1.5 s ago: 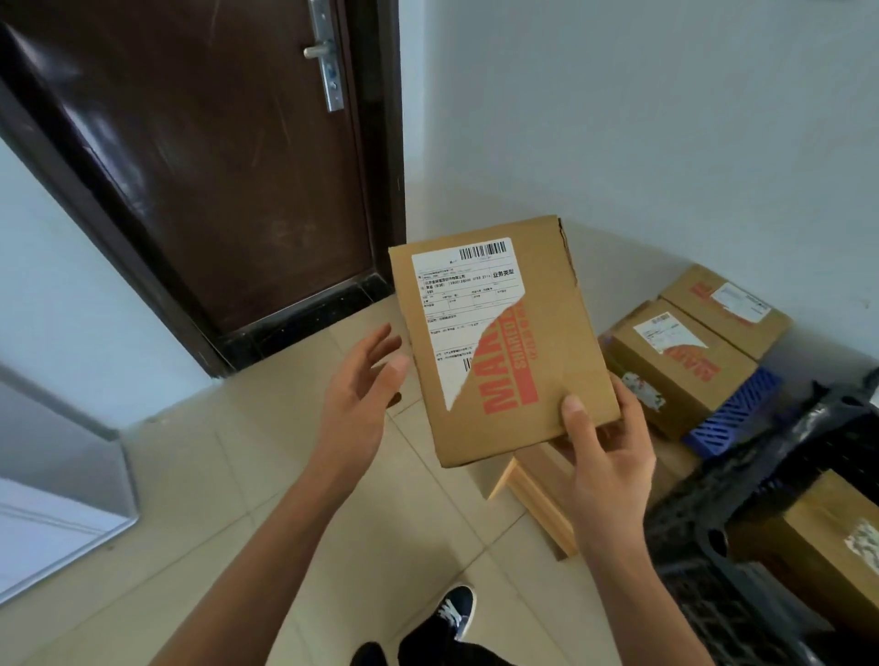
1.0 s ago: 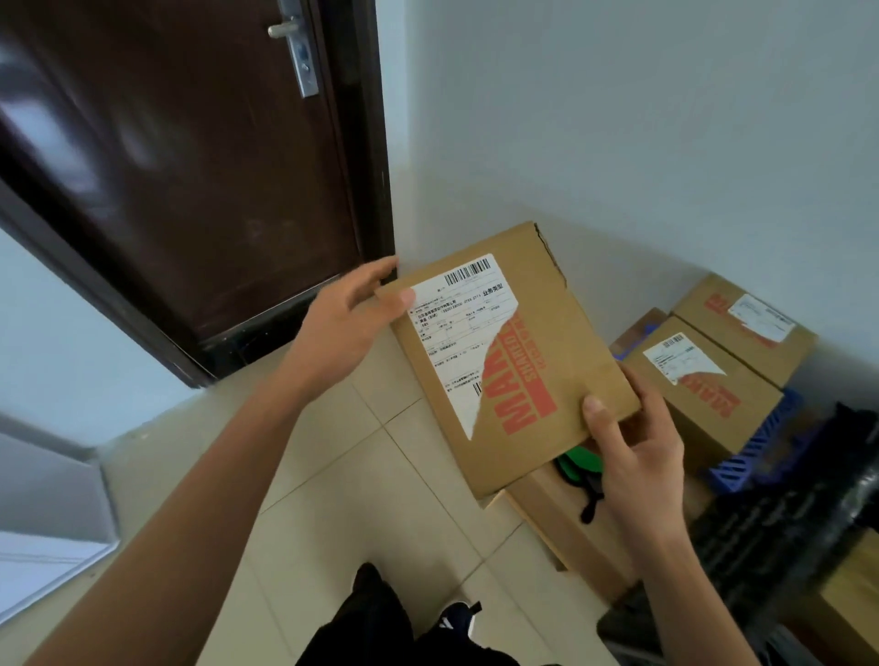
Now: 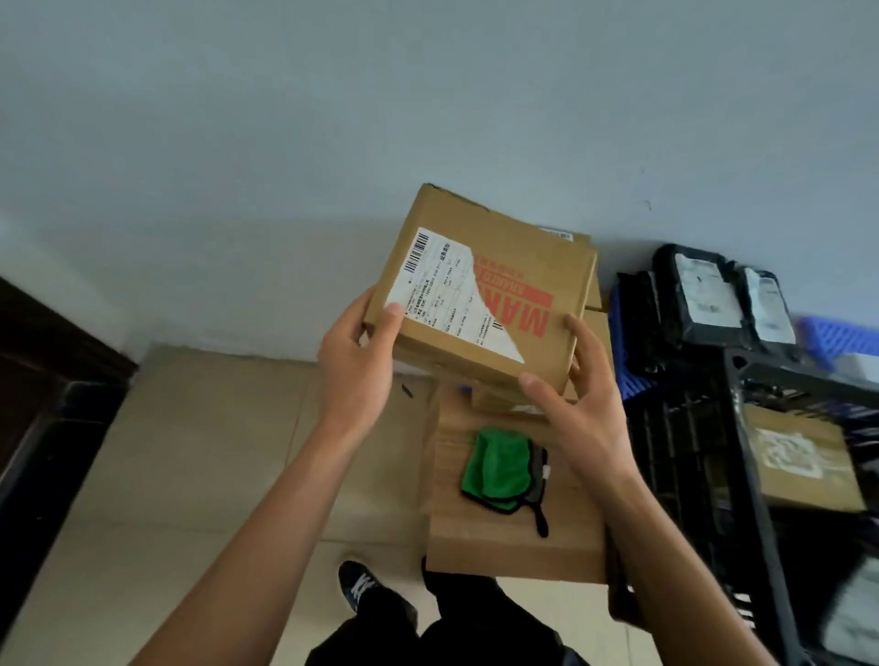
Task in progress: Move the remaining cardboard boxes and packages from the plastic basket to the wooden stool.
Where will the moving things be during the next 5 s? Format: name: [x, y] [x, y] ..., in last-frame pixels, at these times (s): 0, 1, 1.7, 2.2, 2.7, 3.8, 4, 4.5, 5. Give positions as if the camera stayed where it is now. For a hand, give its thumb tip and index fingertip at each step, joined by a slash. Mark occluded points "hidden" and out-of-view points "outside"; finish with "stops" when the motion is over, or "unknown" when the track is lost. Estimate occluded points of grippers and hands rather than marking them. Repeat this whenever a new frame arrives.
cardboard box with large diagonally torn label: [483, 295] [563, 225] [568, 222] [562, 234] stops
cardboard MAKEUP box with small torn label: [801, 460] [801, 460] [801, 460] [801, 460] [801, 460] [803, 478] [774, 462] [748, 453] [799, 458]
left hand: [397, 302]/[407, 283] [539, 241]/[534, 217] [542, 244]/[530, 215] [566, 307]/[561, 282] [724, 451]/[717, 428] [869, 516]/[836, 479] [834, 474]/[787, 433] [799, 452]/[729, 420] [875, 468]/[803, 431]
right hand: [523, 376]/[568, 313] [595, 255]/[613, 217] [603, 256]/[626, 230] [634, 314]/[640, 296] [787, 501]/[787, 470] outside outside [833, 477]/[839, 431] outside

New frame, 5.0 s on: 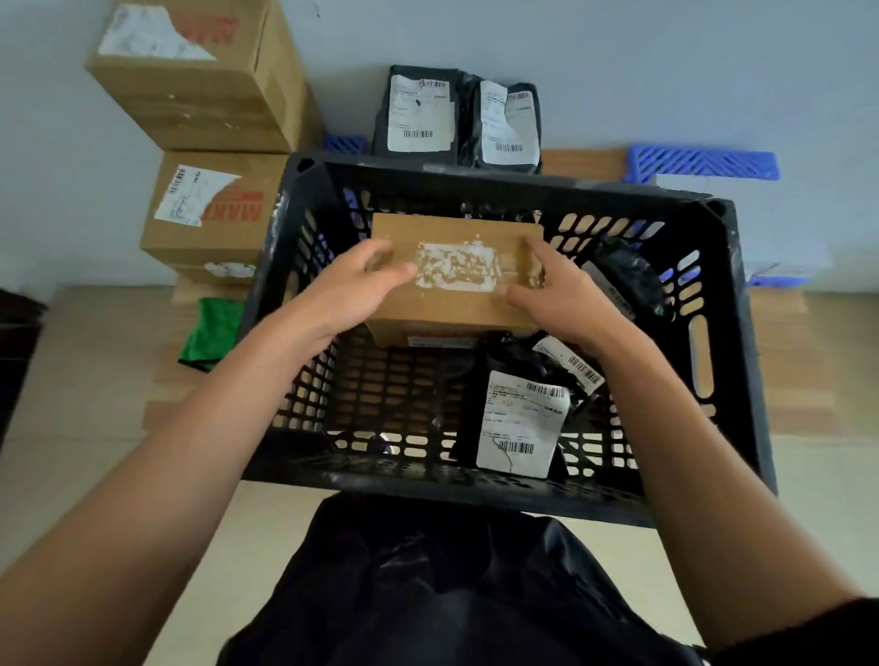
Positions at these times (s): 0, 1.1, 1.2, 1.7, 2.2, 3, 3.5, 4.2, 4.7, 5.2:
cardboard MAKEUP box with small torn label: [456, 279] [454, 292] [448, 296] [438, 395] [351, 434] [430, 456] [351, 447] [442, 452] [386, 521] [337, 445]
left hand: [416, 257]/[396, 237] [333, 368]/[313, 300] [312, 400]/[287, 326] [194, 658]/[190, 506] outside/[80, 622] outside outside outside outside/[172, 572] [84, 643]/[133, 602]
right hand: [503, 283]/[531, 231] [597, 329]/[639, 247] [608, 354]/[646, 265] [628, 557]/[642, 496] outside/[586, 641] outside/[652, 605] outside/[539, 603] outside outside/[501, 559] outside/[543, 500]

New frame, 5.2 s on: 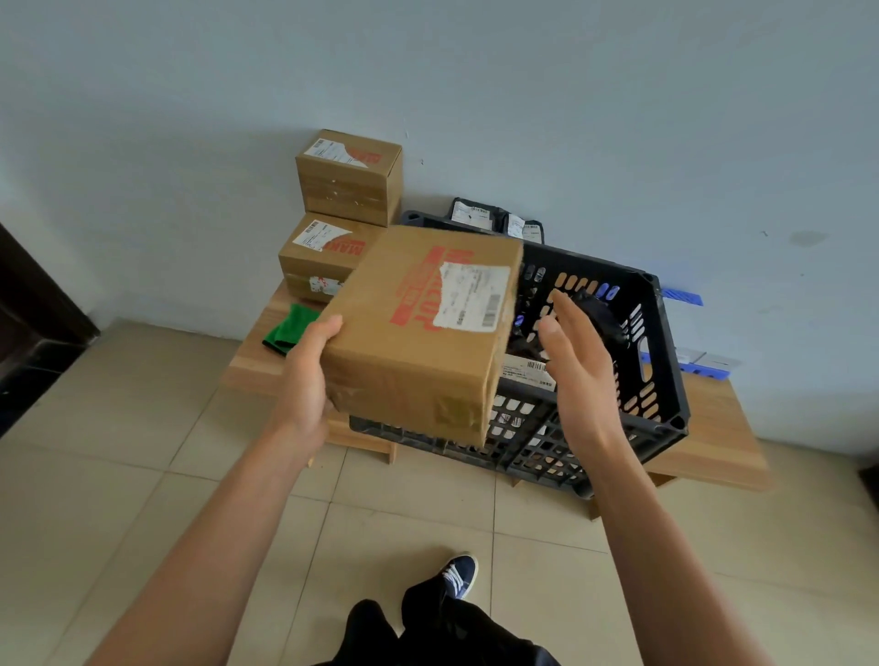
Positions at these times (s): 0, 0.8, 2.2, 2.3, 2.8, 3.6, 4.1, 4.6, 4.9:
cardboard MAKEUP box with small torn label: [426, 330] [444, 254] [453, 279] [450, 266] [402, 193] [322, 179] [338, 212] stops
left hand: [337, 317]/[356, 313] [444, 331]/[382, 296] [367, 278]/[355, 228] [364, 263]/[357, 218] [353, 202]/[326, 147] [279, 179]/[253, 139] [302, 211]/[289, 175] [309, 208]/[296, 175] [308, 207]/[301, 183]
right hand: [545, 317]/[555, 283] [491, 292]/[587, 268] [544, 266]/[552, 239] [535, 254]/[544, 226] [478, 193]/[480, 153] [356, 161]/[359, 135] [338, 210]/[363, 182] [342, 212]/[358, 192] [347, 203]/[355, 195]

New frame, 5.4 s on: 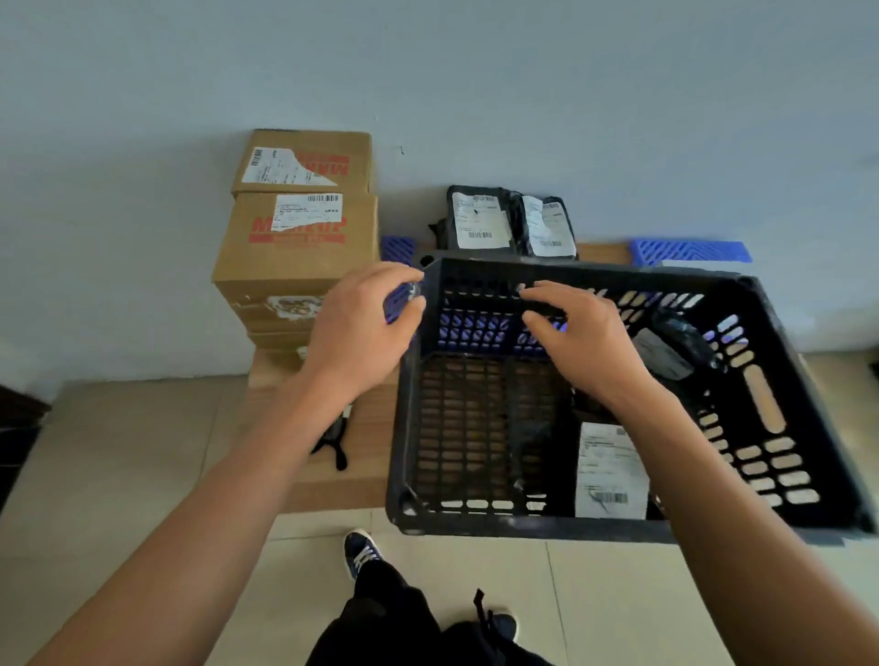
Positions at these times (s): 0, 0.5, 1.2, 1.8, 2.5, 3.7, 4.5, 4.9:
black mailer package with knotted corners: [610, 467] [610, 467] [620, 462] [640, 467] [841, 347] [546, 164] [493, 210] [490, 212]
left hand: [418, 298]/[420, 275] [647, 408]/[640, 376] [592, 439]/[593, 392] [600, 428]/[612, 405] [755, 391]/[731, 313] [515, 203]/[511, 168] [475, 243]/[468, 215] [474, 242]/[472, 213]
right hand: [529, 315]/[523, 291] [719, 412]/[710, 372] [627, 448]/[611, 407] [634, 449]/[617, 409] [858, 308]/[841, 273] [571, 201]/[565, 167] [511, 233]/[498, 214] [505, 239]/[493, 216]

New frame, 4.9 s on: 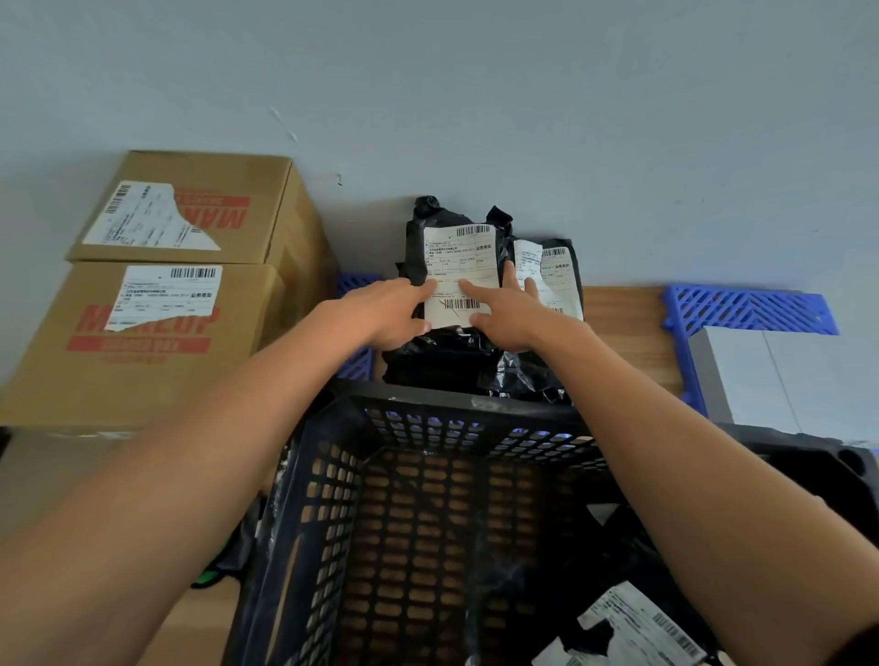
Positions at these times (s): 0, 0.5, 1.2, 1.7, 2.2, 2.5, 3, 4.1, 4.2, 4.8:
black mailer package with a hole in its label: [632, 625] [632, 625] [632, 625] [604, 643] [589, 656] [574, 663] outside [632, 475] [674, 463] [732, 320]
left hand: [431, 321]/[434, 273] [468, 291]/[465, 269] [621, 549]/[633, 545] [613, 587]/[613, 534] [585, 609]/[587, 535] [569, 616]/[576, 542] [582, 596]/[582, 537] [583, 497]/[522, 358] [633, 488]/[588, 358] [717, 370]/[701, 287]
right hand: [477, 315]/[465, 276] [507, 300]/[497, 273] [693, 580]/[676, 542] [672, 622]/[686, 566] [645, 646]/[668, 578] [626, 658]/[640, 587] [644, 635]/[637, 576] [702, 586]/[723, 476] [744, 571]/[745, 468] [795, 383]/[785, 317]

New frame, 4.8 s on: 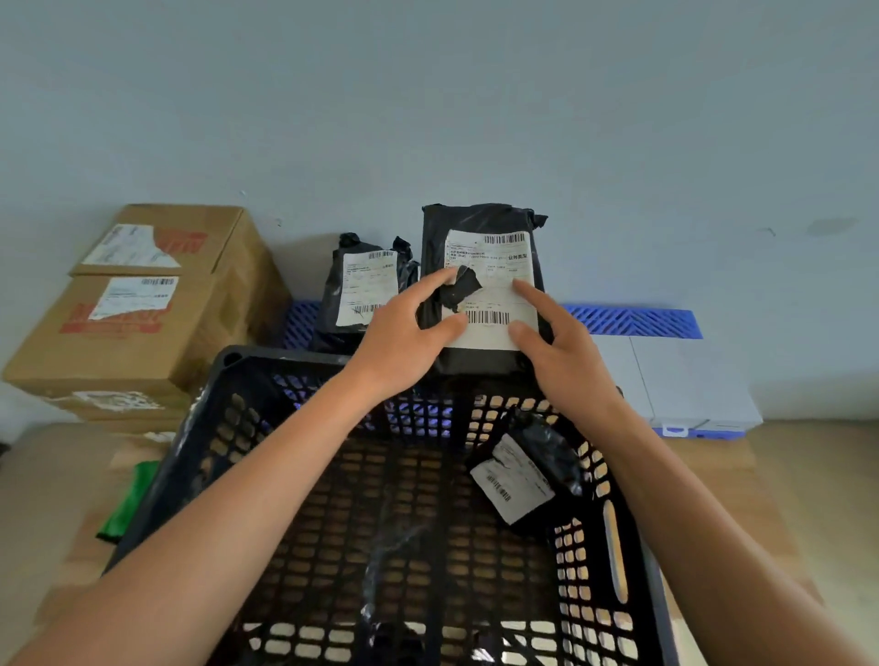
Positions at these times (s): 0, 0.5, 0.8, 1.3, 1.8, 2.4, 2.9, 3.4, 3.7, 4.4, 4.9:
black mailer package with a hole in its label: [482, 286] [444, 268] [438, 280] [436, 295] stops
black mailer package with creased label: [525, 471] [525, 471] [525, 471] [525, 471] [525, 471] [525, 471] [522, 473] [509, 473] [507, 463] [466, 473] [410, 509]
left hand: [466, 314]/[460, 265] [426, 289]/[427, 252] [425, 302]/[423, 268] [413, 318]/[418, 291] [408, 326]/[415, 300] [455, 326]/[464, 306] [503, 480]/[509, 459] [513, 504]/[517, 478] [489, 483]/[491, 459] [399, 486]/[386, 427] [306, 591]/[308, 494]
right hand: [517, 322]/[516, 283] [470, 281]/[468, 254] [464, 299]/[458, 271] [444, 334]/[446, 291] [438, 334]/[438, 293] [495, 339]/[488, 316] [524, 478]/[536, 435] [524, 473]/[533, 436] [519, 457]/[529, 427] [526, 475]/[523, 428] [425, 494]/[401, 463]

